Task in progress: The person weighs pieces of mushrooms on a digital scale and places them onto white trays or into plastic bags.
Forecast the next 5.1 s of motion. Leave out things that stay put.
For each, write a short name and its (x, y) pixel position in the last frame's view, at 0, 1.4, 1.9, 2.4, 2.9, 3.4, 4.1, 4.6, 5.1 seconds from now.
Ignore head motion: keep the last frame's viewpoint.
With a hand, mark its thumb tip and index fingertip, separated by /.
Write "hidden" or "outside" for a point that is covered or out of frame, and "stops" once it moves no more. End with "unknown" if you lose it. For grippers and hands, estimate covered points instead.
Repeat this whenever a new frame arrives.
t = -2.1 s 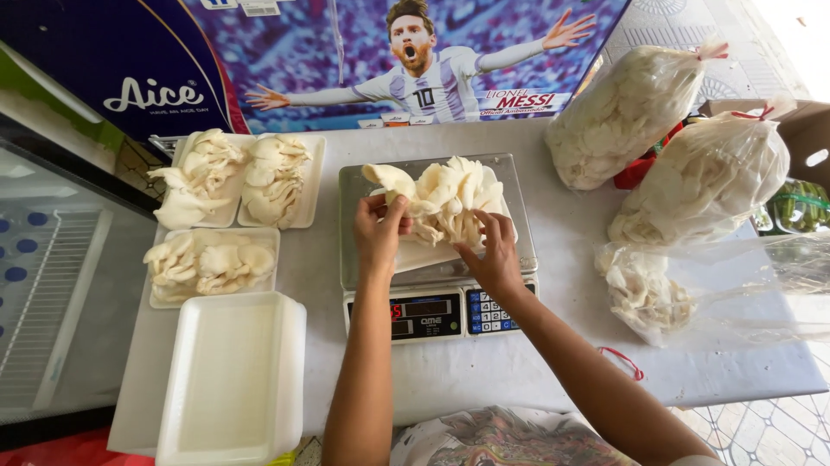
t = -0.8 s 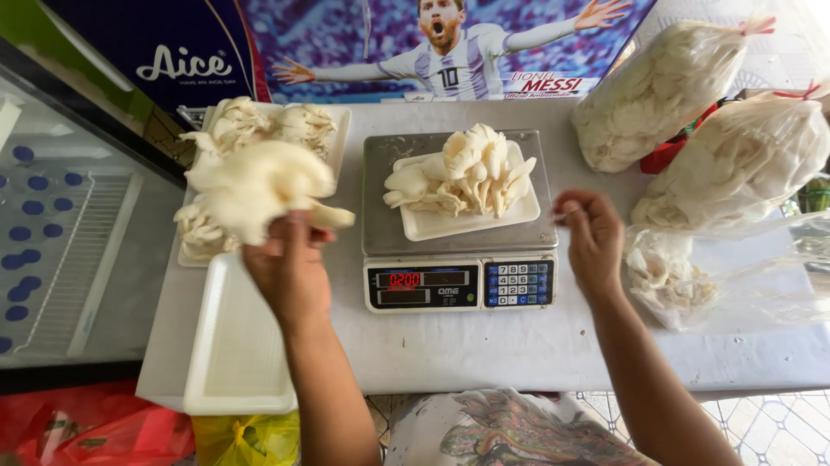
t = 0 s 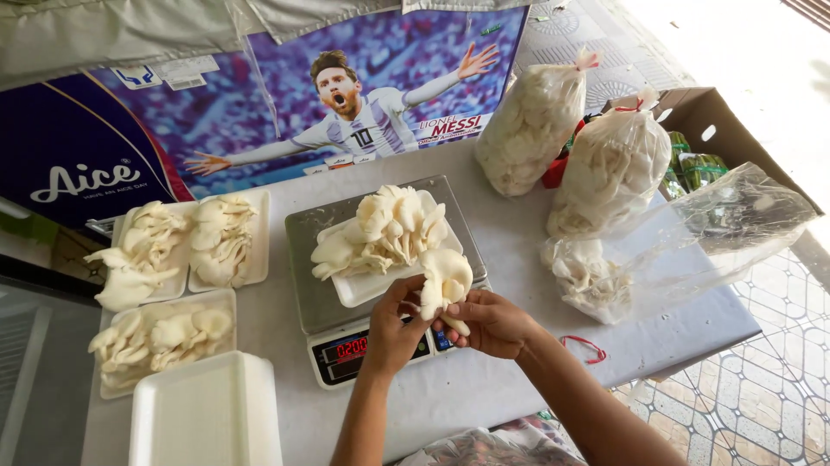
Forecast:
large single oyster mushroom: (445, 280) (459, 220) (453, 219) (469, 215) (456, 216) (493, 206) (515, 196) (527, 198) (506, 196)
large oyster mushroom cluster: (399, 224) (398, 232) (391, 230) (406, 223) (403, 225) (397, 226) (390, 239) stops
left hand: (439, 305)/(425, 278) (386, 277)/(375, 263) (383, 285)/(367, 261) (397, 235)/(391, 211) (397, 239)/(386, 218) (389, 239)/(370, 212) (236, 300)/(247, 316) (147, 389)/(151, 438) (286, 309)/(277, 306)
right hand: (450, 307)/(434, 306) (443, 241)/(436, 241) (443, 239)/(438, 239) (460, 236)/(455, 236) (448, 236)/(445, 235) (483, 227)/(478, 226) (502, 219)/(495, 218) (512, 218)/(504, 218) (494, 214)/(491, 216)

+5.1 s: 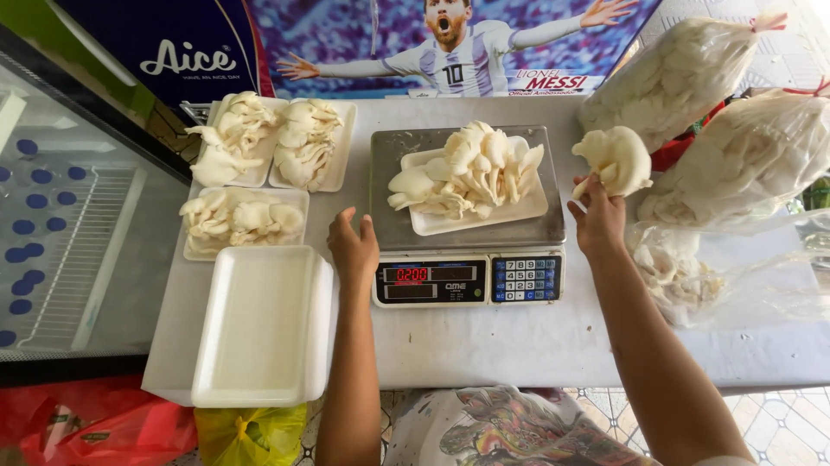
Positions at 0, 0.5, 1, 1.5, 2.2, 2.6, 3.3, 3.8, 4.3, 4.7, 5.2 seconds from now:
large single oyster mushroom: (615, 159) (606, 194) (617, 199) (586, 152) (549, 49) (507, 70) (497, 85) (497, 80) (513, 65) (574, 118) (558, 196)
white foam tray of mushrooms: (473, 189) (473, 189) (473, 189) (485, 202) (448, 93) (430, 109) (432, 118) stops
large oyster mushroom cluster: (488, 164) (488, 164) (488, 164) (488, 164) (456, 67) (437, 88) (440, 105) (446, 117) stops
left hand: (362, 218)/(353, 213) (373, 215)/(371, 221) (385, 230)/(374, 218) (425, 245)/(413, 238) (386, 133)/(379, 118) (382, 141)/(378, 129) (410, 117)/(384, 122) (421, 128)/(396, 107) (398, 100)/(374, 91) (201, 267)/(195, 288) (213, 376)/(201, 370)
right hand: (595, 176)/(589, 178) (588, 206)/(581, 210) (595, 213)/(593, 210) (571, 169)/(561, 176) (537, 74)/(529, 89) (498, 84)/(498, 97) (491, 96)/(492, 109) (490, 93)/(490, 106) (511, 81)/(512, 90) (572, 145)/(552, 149) (551, 222)/(537, 218)

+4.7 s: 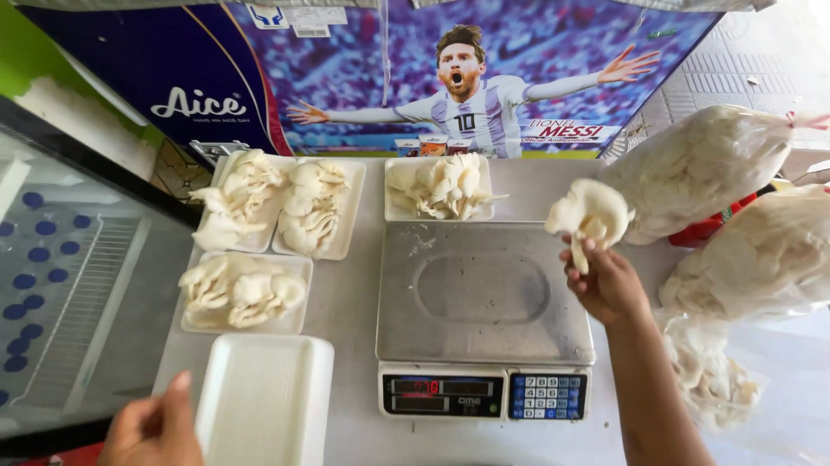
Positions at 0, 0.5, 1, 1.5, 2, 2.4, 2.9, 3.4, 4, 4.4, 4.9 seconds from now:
large single oyster mushroom: (590, 215) (572, 307) (610, 339) (591, 310) (454, 279) (452, 289) stops
white foam tray: (259, 401) (263, 388) (247, 384) (479, 279) (495, 292) (493, 286) (496, 314) stops
open clear plastic bag: (739, 373) (739, 373) (739, 373) (739, 373) (739, 373) (739, 373) (767, 371) (690, 388) (717, 403) (746, 429) (766, 449)
oyster mushroom clump: hidden hidden hidden hidden hidden hidden hidden hidden hidden (714, 382) (758, 400)
left hand: (184, 378)/(177, 400) outside outside (421, 250)/(424, 243) (403, 305)/(403, 302) (439, 322)/(426, 317) (513, 337)/(497, 338) (644, 380)/(635, 376) (645, 378)/(646, 388) (652, 388)/(651, 395) (679, 333)/(672, 327)
right hand: (588, 241)/(566, 239) (563, 331)/(548, 320) (595, 358)/(578, 346) (572, 336)/(575, 337) (460, 307)/(468, 305) (465, 313)/(480, 307) outside (686, 382)/(675, 372) (696, 402)/(702, 383) (722, 423)/(723, 413) (722, 439)/(719, 417)

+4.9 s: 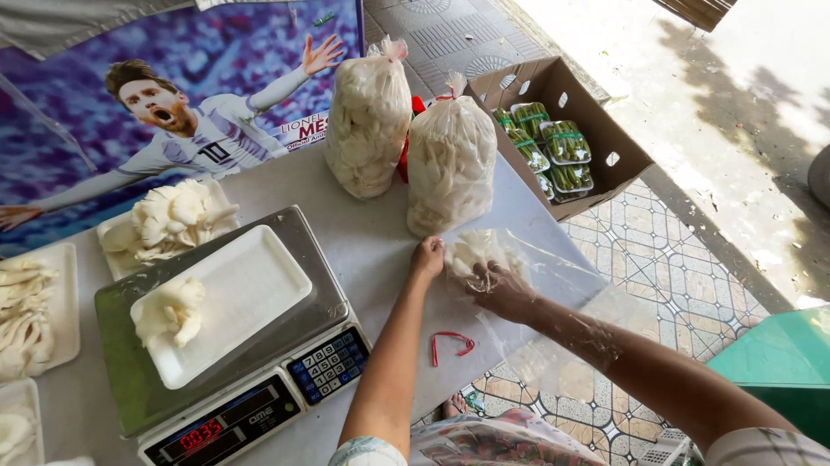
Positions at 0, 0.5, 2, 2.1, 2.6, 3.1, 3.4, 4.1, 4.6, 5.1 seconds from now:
large single oyster mushroom: (170, 311) (170, 311) (170, 311) (170, 311) (170, 311) (170, 311) (170, 311) (147, 323) (161, 323) (157, 324)
open clear plastic bag: (532, 291) (533, 290) (515, 271) (510, 274) (471, 256) (426, 250) stops
oyster mushroom clump: (482, 259) (486, 280) (480, 250) (478, 254) (552, 210) (348, 246) (214, 269) (208, 279) stops
left hand: (441, 240)/(440, 238) (442, 239)/(435, 245) (435, 314)/(456, 326) (443, 319)/(454, 324) (439, 313)/(452, 320) (400, 311)/(424, 326) (265, 345)/(268, 339) (191, 345)/(178, 337) (210, 338)/(194, 333) (276, 332)/(263, 322)
right hand: (475, 301)/(468, 286) (497, 296)/(491, 285) (499, 242)/(502, 247) (505, 244)/(513, 248) (586, 178)/(570, 184) unknown

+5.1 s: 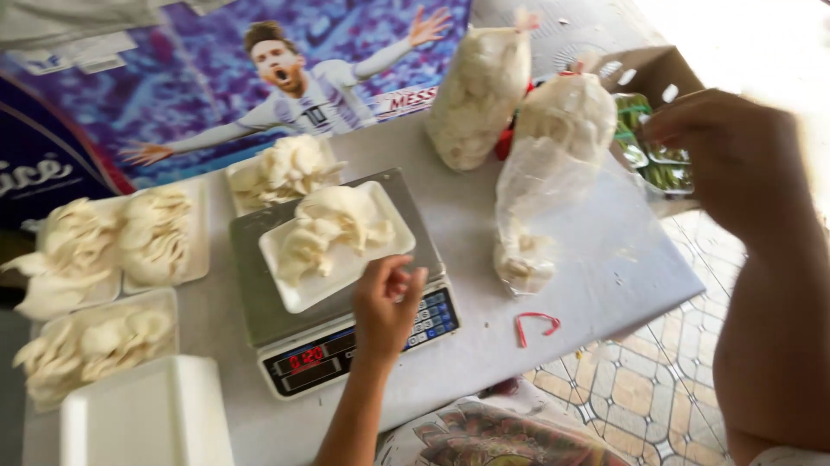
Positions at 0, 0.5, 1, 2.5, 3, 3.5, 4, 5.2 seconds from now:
large single oyster mushroom: (306, 249) (306, 249) (306, 249) (306, 249) (306, 249) (306, 249) (286, 259) (196, 290)
open clear plastic bag: (538, 220) (551, 241) (572, 261) (597, 258) (598, 261) (577, 262) stops
oyster mushroom clump: hidden hidden hidden (614, 226) (670, 232) (730, 144) (11, 438) (212, 271)
left hand: (419, 271)/(408, 261) (540, 210)/(530, 216) (544, 213)/(546, 217) (543, 245)/(525, 232) (529, 279)/(521, 259) (398, 273)/(385, 258) (306, 274)/(299, 267) (226, 310)/(209, 303)
right hand: (691, 150)/(657, 141) (537, 242)/(529, 229) (546, 239)/(539, 224) (616, 231)/(616, 217) (706, 215)/(690, 208) (723, 166)/(700, 134) (341, 230)/(323, 226) (333, 283)/(321, 275)

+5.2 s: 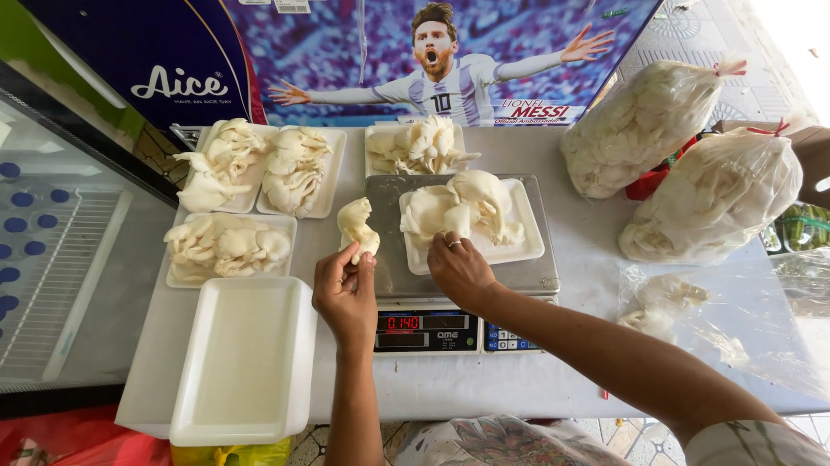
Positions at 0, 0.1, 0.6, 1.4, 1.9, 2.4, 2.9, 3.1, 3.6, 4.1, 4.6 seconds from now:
large single oyster mushroom: (358, 228) (367, 226) (447, 204) (459, 204) (468, 214) (468, 208) (439, 184) (444, 183) (474, 221) stops
oyster mushroom clump: (486, 202) (486, 202) (483, 198) (521, 149) (503, 198) (504, 188) (486, 203) (484, 207) (522, 187) (531, 200) (522, 199)
oyster mushroom clump: (433, 215) (435, 214) (470, 212) stops
left hand: (366, 254)/(355, 243) (375, 253)/(364, 241) (449, 238)/(454, 224) (473, 240)/(474, 240) (490, 245)/(491, 240) (479, 238)/(483, 225) (434, 215)/(421, 203) (441, 215)/(428, 203) (528, 227)/(537, 215) (517, 238)/(502, 214) (471, 218)/(462, 219)
right hand: (443, 263)/(435, 251) (449, 272)/(429, 251) (496, 226)/(501, 218) (541, 190)/(538, 183) (512, 236)/(514, 227) (526, 220)/(527, 208) (497, 236)/(501, 219) (492, 239)/(496, 225) (540, 216)/(527, 216) (556, 219)/(560, 220) (555, 226)/(561, 227)

